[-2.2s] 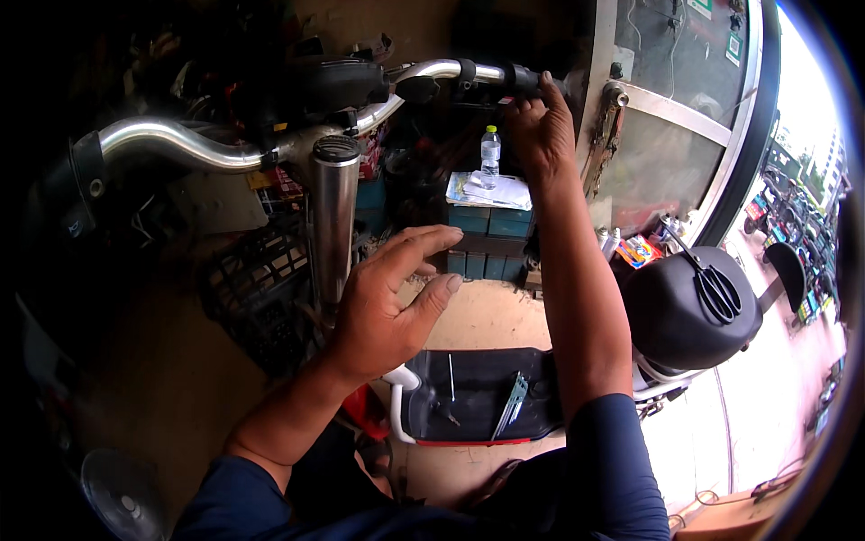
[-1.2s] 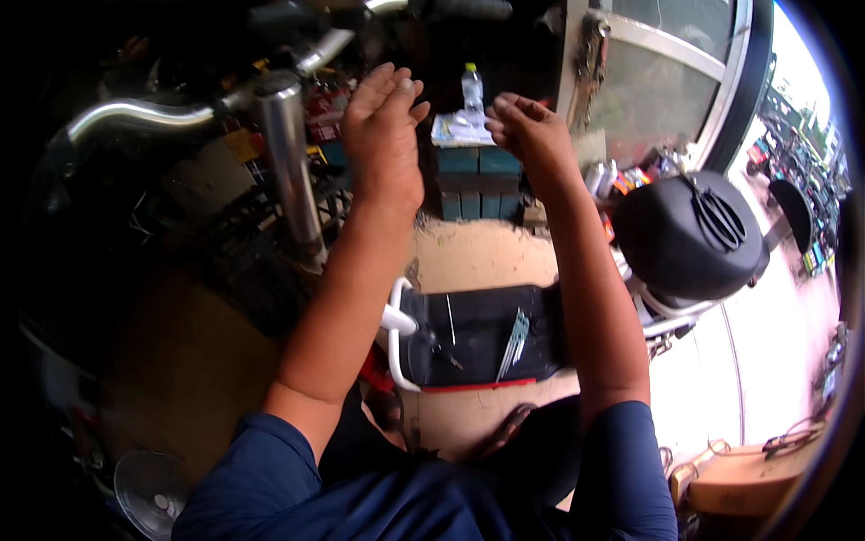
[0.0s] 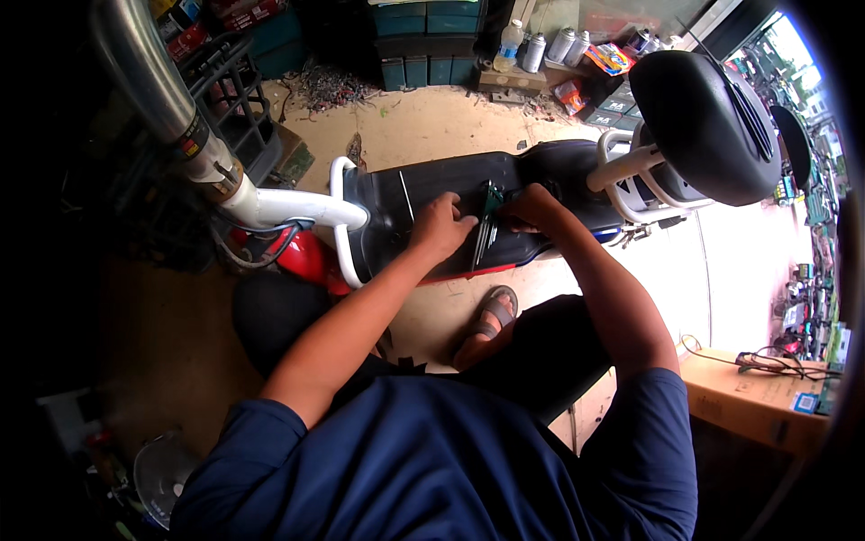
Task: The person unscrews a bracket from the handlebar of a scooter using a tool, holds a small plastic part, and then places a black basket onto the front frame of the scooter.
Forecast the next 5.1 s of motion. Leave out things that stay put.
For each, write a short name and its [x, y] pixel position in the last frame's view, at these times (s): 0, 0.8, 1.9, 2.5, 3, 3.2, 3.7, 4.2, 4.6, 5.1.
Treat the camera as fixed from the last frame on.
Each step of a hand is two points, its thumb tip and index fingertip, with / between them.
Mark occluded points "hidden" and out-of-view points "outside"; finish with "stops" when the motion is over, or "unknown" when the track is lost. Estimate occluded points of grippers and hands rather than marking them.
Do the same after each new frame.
hex key set in green holder: [489, 216] [466, 200] [490, 209] [479, 215] stops
single silver hex key: hidden [486, 183] [502, 116] outside outside outside outside outside outside outside
left hand: [471, 220]/[458, 206] [479, 208]/[480, 204] [495, 182]/[497, 177] outside unknown
right hand: [496, 209]/[508, 221] [498, 184]/[497, 190] [534, 116]/[525, 117] outside outside outside outside outside outside outside

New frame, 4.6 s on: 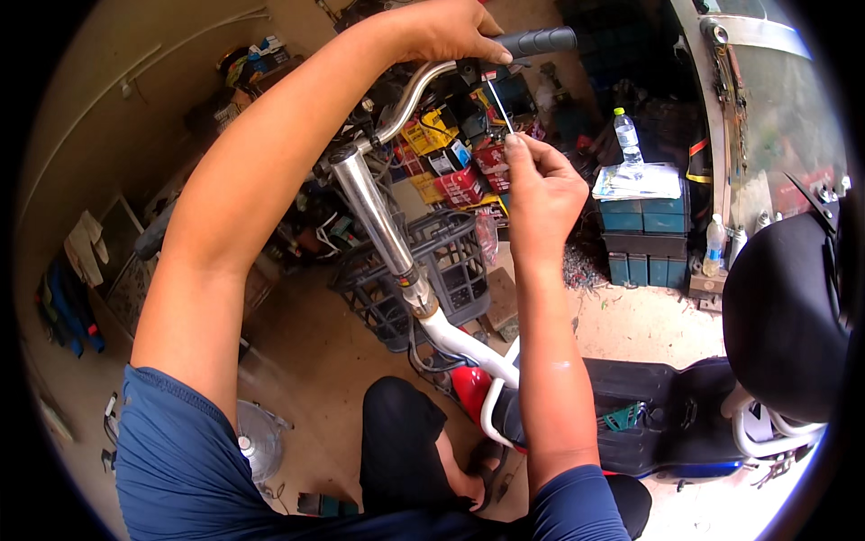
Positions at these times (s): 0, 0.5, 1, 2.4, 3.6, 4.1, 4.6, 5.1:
single silver hex key: [500, 107] [500, 111] [500, 108] [496, 100] [528, 98] [521, 101] [513, 98] [512, 98]
left hand: [507, 60]/[498, 53] [470, 83]/[490, 82] [474, 76]/[524, 35] [508, 150]/[512, 110] [542, 146]/[559, 142] [527, 148]/[547, 145] [511, 145]/[527, 172] [529, 144]/[530, 179]
right hand: [512, 143]/[513, 141] [523, 140]/[505, 140] [511, 148]/[511, 143] [508, 157]/[518, 145] [509, 124]/[525, 137] stops

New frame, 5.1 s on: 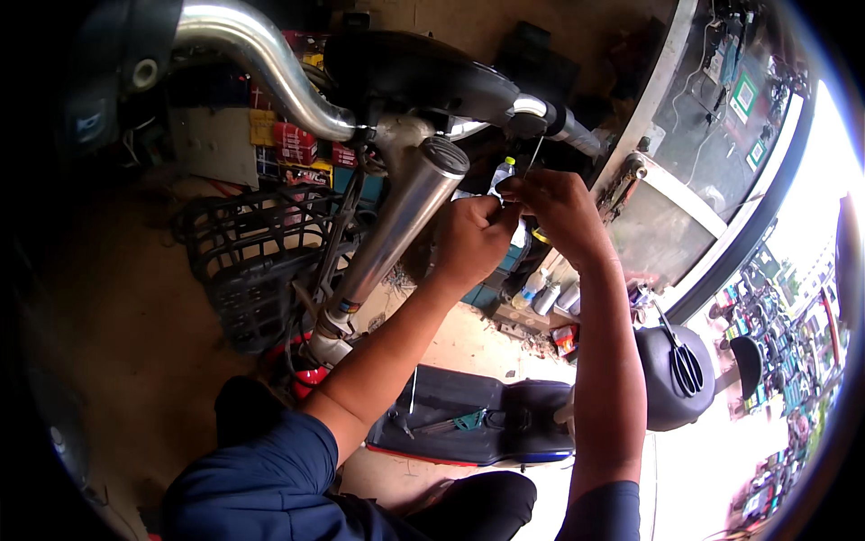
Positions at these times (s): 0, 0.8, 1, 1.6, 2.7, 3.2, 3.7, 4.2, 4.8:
single silver hex key: [532, 161] [466, 376] hidden hidden hidden hidden hidden hidden hidden
chrome scooter handlebar with black grips: [403, 131] hidden hidden [406, 127] [389, 137] hidden [324, 240] hidden hidden
black plastic basket: [264, 260] [264, 260] [264, 260] [264, 260] [254, 286] [235, 330] [280, 339] [266, 346] [278, 400]
left hand: [518, 206]/[500, 233] [435, 402]/[429, 400] [408, 427]/[408, 424] unknown
right hand: [518, 185]/[509, 190] [471, 399]/[472, 396] [471, 420]/[473, 417] [562, 147]/[570, 112] [697, 247]/[739, 103] unknown

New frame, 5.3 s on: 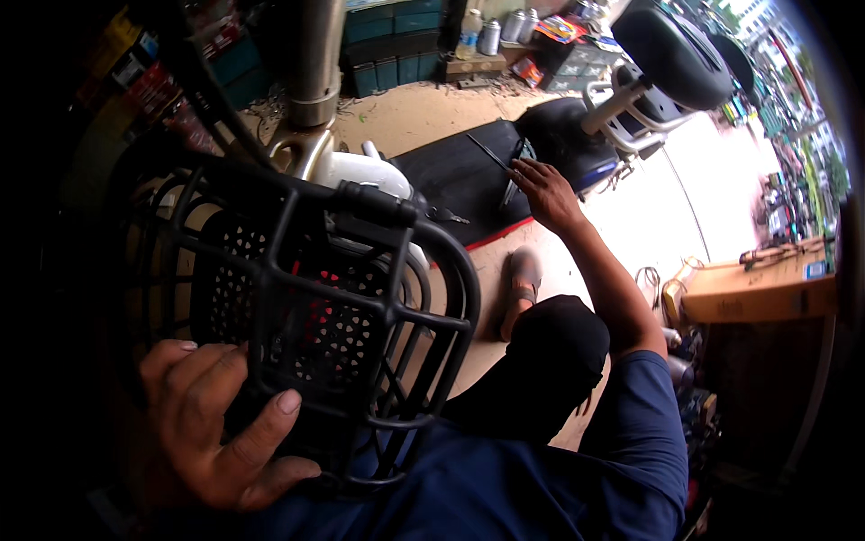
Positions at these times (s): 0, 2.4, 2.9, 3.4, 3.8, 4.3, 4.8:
hex key set in green holder: [515, 173] [512, 148] hidden hidden hidden hidden hidden
dark cutting pliers: hidden [497, 408] [576, 477] outside hidden hidden hidden
right hand: [530, 188]/[512, 170] [486, 413]/[491, 413] [582, 485]/[591, 465] [240, 520]/[230, 418] [158, 2]/outside unknown

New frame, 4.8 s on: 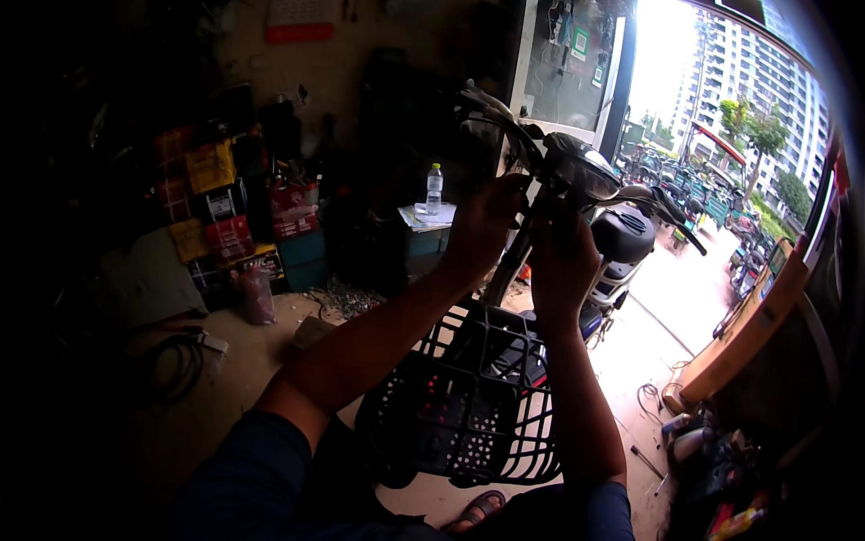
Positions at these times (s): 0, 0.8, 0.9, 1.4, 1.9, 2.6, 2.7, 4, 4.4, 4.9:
dark cutting pliers: [565, 210] [561, 202] [559, 202] [618, 266] [601, 297] [628, 298] [644, 317] [567, 277] [566, 277] [562, 271]
left hand: [517, 197]/[525, 184] [515, 213]/[513, 207] [514, 230]/[513, 221] [549, 268]/[562, 253] [576, 283]/[575, 271] [557, 277]/[558, 269] [561, 275]/[561, 265] [557, 275]/[552, 267] [578, 302]/[542, 284] [576, 291]/[529, 285]
right hand: [545, 219]/[549, 210] [539, 208]/[547, 205] [537, 205]/[546, 202] [574, 267]/[575, 261] [592, 313]/[600, 295] [598, 307]/[596, 303] [626, 308]/[612, 310] [566, 290]/[579, 282] [567, 293]/[575, 291] [562, 287]/[563, 293]

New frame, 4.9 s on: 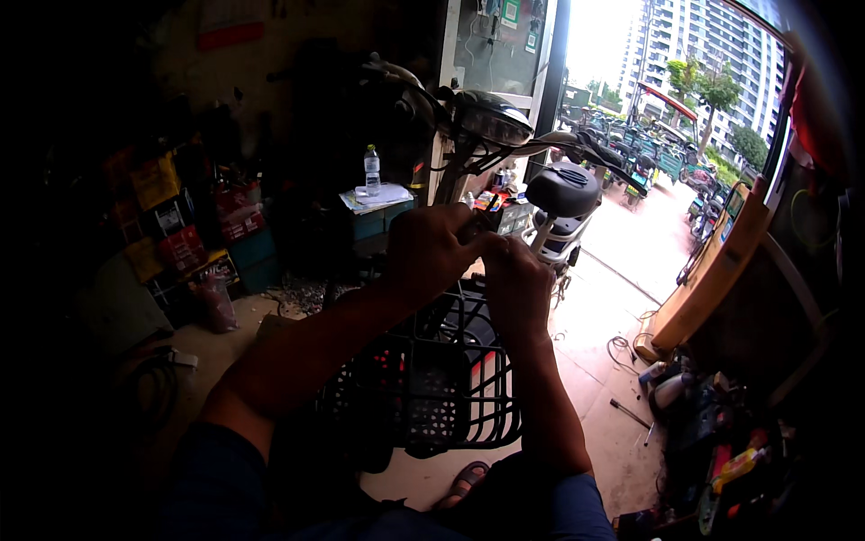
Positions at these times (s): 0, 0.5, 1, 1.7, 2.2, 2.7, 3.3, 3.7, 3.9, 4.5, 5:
dark cutting pliers: [489, 225] [545, 236] [541, 206] [554, 222] [510, 250] [550, 218] [521, 243] [507, 246] [502, 244] stops
left hand: [503, 241]/[454, 241] [482, 219]/[482, 213] [493, 240]/[491, 233] [483, 240]/[483, 227] [476, 233]/[482, 230] [489, 246]/[492, 236] [480, 236]/[484, 224] [483, 244]/[483, 233] [485, 244]/[486, 232] [483, 245]/[484, 239] [481, 245]/[482, 240]
right hand: [490, 240]/[495, 247] [537, 261]/[534, 255] [499, 233]/[499, 227] [505, 230]/[496, 226] [492, 242]/[481, 248] [500, 238]/[499, 233] [514, 266]/[519, 266] [517, 268]/[521, 256] [512, 266]/[516, 252] stops

